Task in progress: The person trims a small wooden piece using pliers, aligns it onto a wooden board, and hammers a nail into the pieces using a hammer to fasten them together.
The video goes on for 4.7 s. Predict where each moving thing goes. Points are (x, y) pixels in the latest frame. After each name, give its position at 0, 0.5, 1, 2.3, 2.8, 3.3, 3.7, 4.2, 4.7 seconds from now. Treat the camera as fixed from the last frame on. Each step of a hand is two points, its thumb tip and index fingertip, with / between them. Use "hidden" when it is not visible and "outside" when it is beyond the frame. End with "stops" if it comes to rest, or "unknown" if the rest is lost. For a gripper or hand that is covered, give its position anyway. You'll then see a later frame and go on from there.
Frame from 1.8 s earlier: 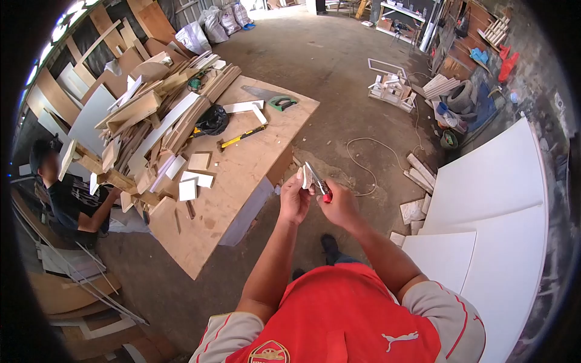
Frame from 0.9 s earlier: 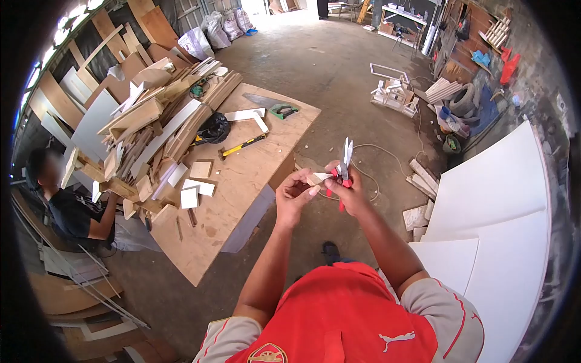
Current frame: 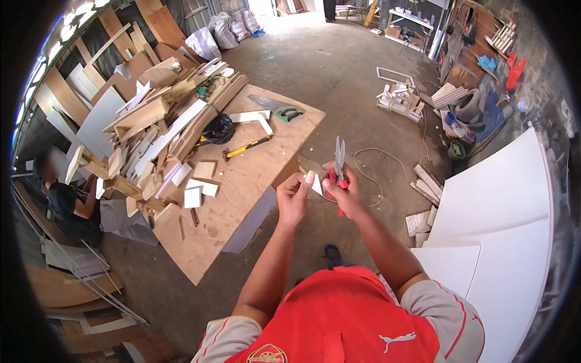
red-handled pliers: (340, 174) (340, 170) (332, 174) (216, 210) (228, 183) (237, 175) stops
small white wooden wedge: (316, 184) (317, 181) (309, 182) (204, 213) (214, 190) (214, 184) (198, 183) (179, 229) (189, 215)
left hand: (310, 177)/(314, 181) (304, 176)/(315, 171) (302, 175)/(301, 176) (201, 210)/(204, 212) (210, 186)/(212, 190) (213, 179)/(216, 184) (193, 181)/(198, 183) (174, 227)/(181, 228) (182, 214)/(189, 217)
right hand: (322, 182)/(325, 170) (324, 175)/(324, 164) (316, 182)/(316, 172) (205, 213)/(215, 213) (218, 187)/(231, 180) (231, 179)/(240, 169) (198, 182)/(202, 180) (178, 229)/(180, 223) (187, 218)/(189, 212)

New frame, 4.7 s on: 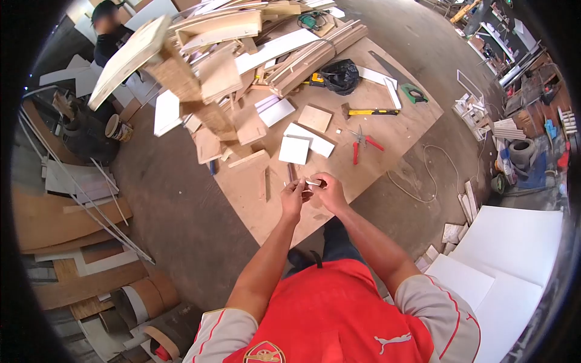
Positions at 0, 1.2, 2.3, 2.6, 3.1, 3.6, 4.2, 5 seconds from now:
small white wooden wedge: (312, 182) (346, 128) (353, 209) (369, 224) (418, 223) (431, 222) (424, 223) (368, 234)
square plywood board: (314, 119) (326, 119) (343, 195) (357, 208) (405, 215) (421, 210) (418, 210) (365, 223)
left hand: (303, 179)/(307, 183) (321, 113)/(311, 116) (333, 208)/(328, 190) (349, 218)/(344, 202) (400, 221)/(396, 209) (417, 225)/(410, 209) (418, 232)/(413, 210) (374, 245)/(361, 224)
right hand: (310, 186)/(312, 179) (342, 132)/(344, 130) (348, 220)/(358, 202) (363, 237)/(372, 218) (415, 229)/(421, 210) (425, 228)/(434, 222) (419, 226)/(427, 215) (368, 232)/(370, 224)

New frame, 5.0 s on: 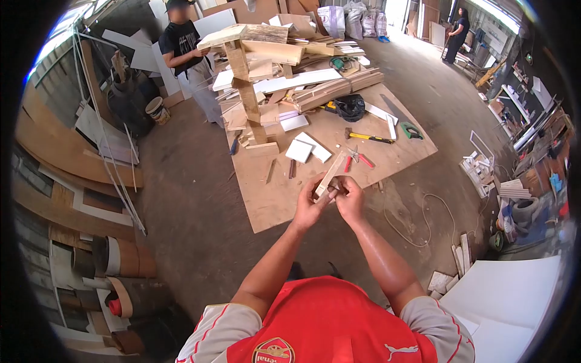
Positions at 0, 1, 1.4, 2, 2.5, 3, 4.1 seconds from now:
small white wooden wedge: (332, 189) (312, 197) (326, 174) (359, 156) (365, 159) (355, 171) (349, 187)
square plywood board: (330, 174) (306, 188) (318, 168) (350, 150) (352, 155) (341, 168) (335, 181)
left hand: (334, 193)/(326, 173) (304, 196)/(302, 188) (317, 176)/(319, 173) (344, 153)/(346, 154) (346, 153)/(349, 156) (334, 162)/(338, 168) (328, 171)/(335, 178)
right hand: (332, 187)/(334, 180) (308, 199)/(313, 190) (322, 179)/(327, 172) (355, 158)/(360, 155) (364, 160)/(368, 160) (353, 174)/(355, 167) (350, 193)/(346, 181)

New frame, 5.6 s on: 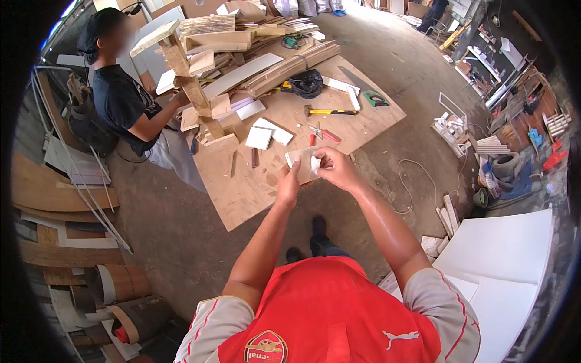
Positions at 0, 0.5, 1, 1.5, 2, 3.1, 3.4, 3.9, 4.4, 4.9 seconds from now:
small white wooden wedge: (315, 164) (306, 165) (288, 163) (289, 140) (309, 107) (294, 111) (289, 116) (297, 117) (311, 106) (320, 108)
square plywood board: (303, 163) (295, 165) (277, 160) (280, 139) (301, 106) (286, 111) (280, 116) (288, 113) (298, 103) (309, 101)
left hand: (296, 156)/(303, 159) (290, 160)/(297, 162) (288, 164)/(282, 161) (290, 139)/(282, 140) (314, 107)/(301, 109) (297, 112)/(285, 111) (293, 118)/(282, 117) (300, 118)/(288, 115) (311, 109)/(297, 102) (322, 109)/(309, 101)
right hand: (317, 169)/(314, 156) (308, 169)/(305, 157) (291, 170)/(293, 155) (292, 148)/(293, 137) (316, 112)/(311, 102) (304, 118)/(296, 103) (299, 125)/(292, 108) (304, 127)/(300, 107) (317, 113)/(310, 99) (320, 105)/(314, 98)

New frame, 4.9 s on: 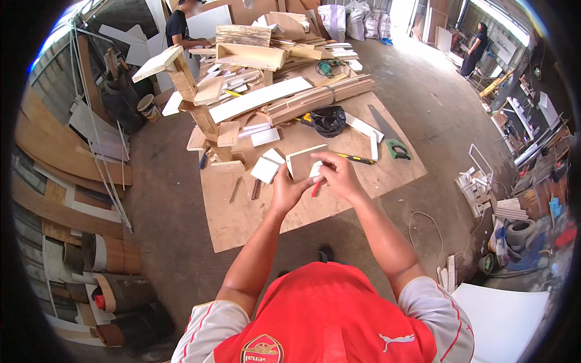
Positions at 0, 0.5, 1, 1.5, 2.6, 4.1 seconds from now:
small white wooden wedge: (316, 170) (323, 164) (323, 166) (329, 162) (326, 166) (326, 168)
square plywood board: (304, 162) (308, 156) (308, 154) (309, 153) (307, 159) (316, 175)
left hand: (315, 174)/(305, 161) (293, 157)/(294, 155) (300, 158)/(300, 156) (303, 156)/(294, 155) (295, 162)/(289, 155) (310, 169)/(307, 169)
right hand: (316, 168)/(313, 157) (323, 168)/(326, 169) (317, 169)/(325, 168) (325, 162)/(329, 162) stops

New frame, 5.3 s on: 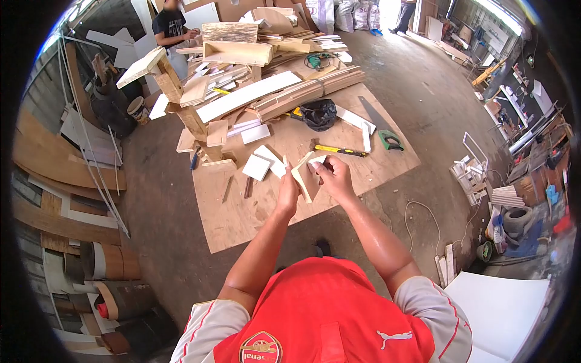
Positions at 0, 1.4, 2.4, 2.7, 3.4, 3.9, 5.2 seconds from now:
small white wooden wedge: (318, 162) (313, 160) (299, 181) (291, 182) (287, 176) (276, 188) (278, 183)
square plywood board: (305, 177) (306, 178) (300, 199) (297, 194) (289, 183) (277, 187) (276, 193)
left hand: (284, 161)/(302, 166) (290, 159)/(303, 171) (300, 182)/(301, 190) (293, 179)/(296, 187) (287, 176)/(284, 176) (278, 189)/(277, 189) (272, 198)/(271, 178)
right hand: (314, 164)/(314, 164) (310, 164)/(313, 166) (299, 188)/(302, 184) (294, 187)/(297, 182) (289, 183)/(291, 176) (278, 194)/(280, 189) (283, 185)/(277, 176)

